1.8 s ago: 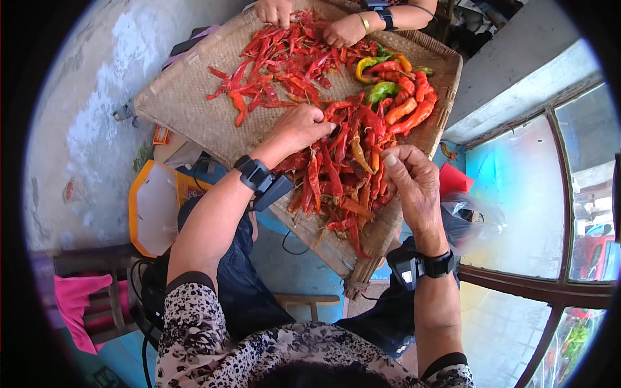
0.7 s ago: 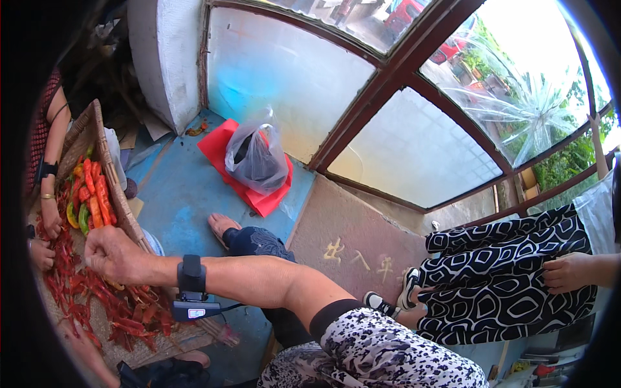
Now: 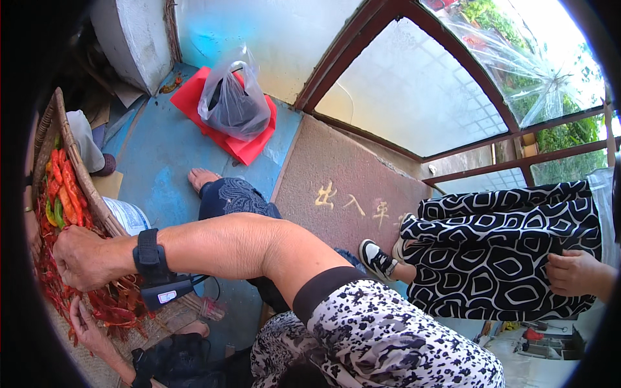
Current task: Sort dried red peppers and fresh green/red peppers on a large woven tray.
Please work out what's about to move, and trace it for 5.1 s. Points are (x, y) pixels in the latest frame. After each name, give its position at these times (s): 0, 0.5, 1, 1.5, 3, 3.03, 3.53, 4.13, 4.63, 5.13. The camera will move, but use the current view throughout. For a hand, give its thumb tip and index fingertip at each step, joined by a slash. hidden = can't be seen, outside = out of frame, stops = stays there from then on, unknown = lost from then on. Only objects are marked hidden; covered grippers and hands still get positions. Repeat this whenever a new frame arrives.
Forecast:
orange-red dried pepper: hidden hidden hidden hidden (87, 311) (86, 313) (65, 324) (65, 324) hidden hidden
long red dried pepper: hidden hidden hidden hidden hidden hidden (81, 230) (85, 268) (68, 287) (68, 287)
small red dried pepper: hidden hidden hidden hidden hidden hidden hidden hidden (96, 281) (59, 298)
left hand: (79, 304)/(75, 295) (76, 317)/(71, 309) (95, 308)/(89, 302) (97, 281)/(94, 272) (84, 309)/(85, 301) (84, 309)/(85, 300) (72, 334)/(67, 325) (76, 299)/(82, 293) (97, 290)/(90, 285) (69, 304)/(72, 300)
right hand: (71, 269)/(72, 272) (77, 284)/(84, 279) (75, 287)/(86, 285) (86, 246)/(72, 229) (100, 286)/(78, 280) (100, 289)/(79, 283) (86, 269)/(86, 264) (101, 296)/(103, 289) (92, 269)/(89, 262) (97, 268)/(94, 261)

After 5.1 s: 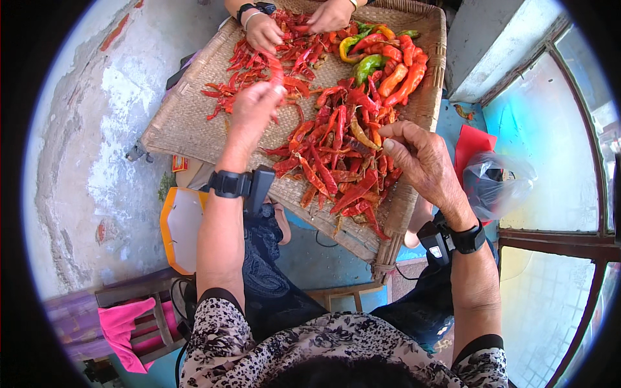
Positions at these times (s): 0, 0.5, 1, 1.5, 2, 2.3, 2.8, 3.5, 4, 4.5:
wrinkled orange-red pepper: hidden hidden hidden hidden (350, 136) (264, 91) hidden hidden hidden hidden
long red dried pepper: hidden hidden hidden hidden hidden hidden hidden (341, 103) (319, 90) hidden
left hand: (278, 87)/(281, 91) (330, 120)/(322, 123) (264, 92)/(266, 90) (296, 121)/(295, 116) (348, 151)/(354, 144) (281, 99)/(273, 87) (316, 116)/(307, 120) (342, 120)/(339, 124) (315, 95)/(323, 94) (303, 130)/(300, 121)
right hand: (388, 143)/(386, 135) (376, 143)/(374, 133) (375, 143)/(374, 135) (382, 143)/(379, 133) (366, 144)/(370, 138) (377, 131)/(380, 138) (380, 120)/(380, 124) (384, 130)/(385, 128) (358, 149)/(361, 145) (368, 145)/(371, 140)

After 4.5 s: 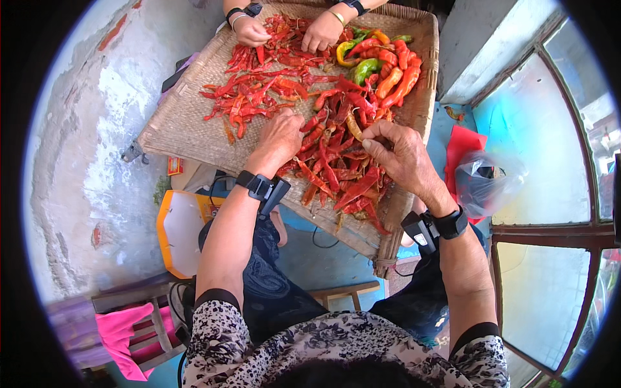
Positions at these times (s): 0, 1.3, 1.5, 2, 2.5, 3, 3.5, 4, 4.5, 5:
red dried pepper: hidden hidden hidden (407, 122) (387, 120) (334, 115) (312, 80) (312, 80) hidden hidden
slender orange pepper: hidden hidden hidden hidden hidden hidden (335, 142) (335, 142) (335, 142) (329, 109)
left hand: (301, 131)/(299, 123) (325, 119)/(323, 116) (284, 112)/(288, 103) (315, 107)/(315, 94) (298, 106)/(299, 97) (286, 103)/(289, 106) (313, 107)/(317, 98) (335, 116)/(329, 110) (243, 80)/(239, 71) (318, 122)/(313, 117)
right hand: (368, 144)/(371, 140) (371, 151)/(372, 144) (345, 150)/(346, 143) (344, 142)/(351, 130) (339, 138)/(348, 137) (333, 144)/(339, 142) (418, 106)/(413, 108) (403, 107)/(400, 111) (393, 111)/(393, 112) (383, 121)/(386, 120)

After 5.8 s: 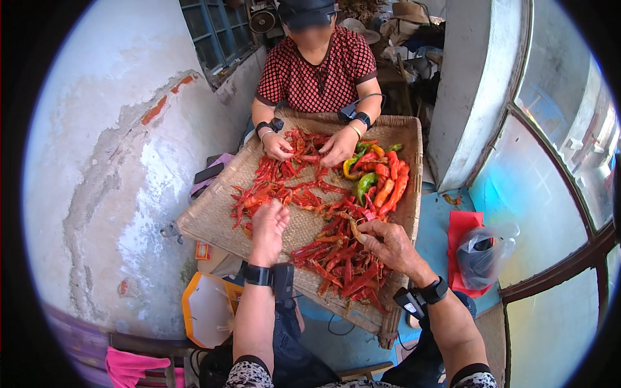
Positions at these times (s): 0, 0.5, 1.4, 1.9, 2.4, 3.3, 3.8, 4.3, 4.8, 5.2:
curved orange dried pepper: hidden hidden hidden (359, 230) (359, 226) (295, 194) (290, 198) stops
long crimson dried pepper: hidden hidden hidden hidden hidden hidden hidden (297, 209) (291, 222) (291, 222)
left hand: (278, 202)/(281, 201) (346, 239)/(342, 232) (346, 227)/(346, 219) (343, 224)/(343, 211) (325, 216)/(321, 199) (282, 193)/(271, 181) (360, 233)/(360, 227) (268, 195)/(252, 190) outside/(86, 339) unknown
right hand: (363, 238)/(361, 232) (373, 236)/(371, 228) (364, 233)/(371, 226) (359, 238)/(364, 232) (361, 235)/(365, 229) (364, 237)/(374, 238) (357, 242)/(362, 238) (366, 236)/(367, 226) (363, 239)/(362, 230) (364, 241)/(363, 232)

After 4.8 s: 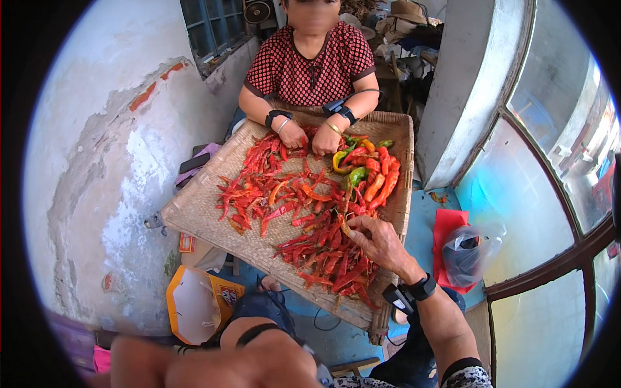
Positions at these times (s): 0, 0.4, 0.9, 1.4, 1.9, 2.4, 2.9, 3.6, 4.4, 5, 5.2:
tapered red pepper: hidden hidden hidden hidden hidden hidden hidden hidden hidden (313, 208) (299, 202)
right hand: (352, 233)/(351, 224) (353, 235)/(352, 226) (356, 237)/(356, 228) (357, 232)/(357, 222) (363, 229)/(362, 218) (352, 231)/(353, 217) (348, 230)/(348, 216) (348, 229)/(348, 219) (331, 236)/(334, 240) (356, 211)/(359, 223) (354, 214)/(359, 226)

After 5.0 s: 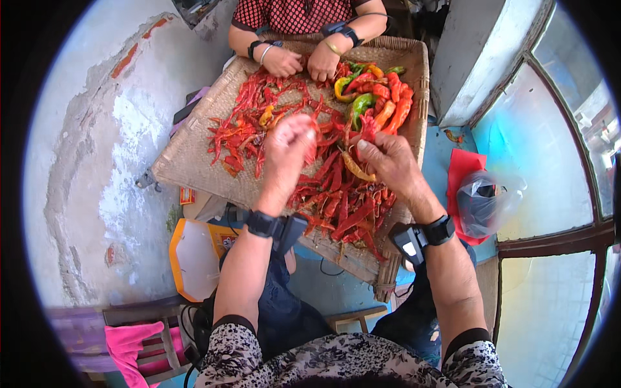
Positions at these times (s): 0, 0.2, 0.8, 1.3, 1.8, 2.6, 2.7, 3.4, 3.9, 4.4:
yellow-brown dried pepper: (355, 168) (355, 168) (355, 168) (355, 168) (355, 168) (355, 168) (355, 168) (355, 168) (330, 133) (260, 121)
tapered red pepper: (311, 143) (296, 136) (296, 136) (296, 136) hidden hidden hidden hidden hidden hidden
bright orange-red pepper: hidden hidden hidden hidden (318, 141) (311, 142) (318, 142) (298, 137) stops
left hand: (307, 133)/(301, 116) (279, 119)/(267, 106) (277, 121)/(267, 114) (324, 156)/(323, 139) (333, 155)/(334, 147) (323, 171)/(317, 137) (317, 158)/(308, 131) (275, 128)/(261, 112) (321, 150)/(320, 142) (360, 151)/(352, 143)
right hand: (359, 144)/(362, 158) (356, 147)/(364, 161) (368, 143)/(367, 136) (374, 150)/(373, 141) (365, 149)/(366, 145) (334, 166)/(339, 163) (334, 165)/(340, 162) (390, 126)/(386, 132) (375, 149)/(377, 145) (387, 138)/(387, 135)

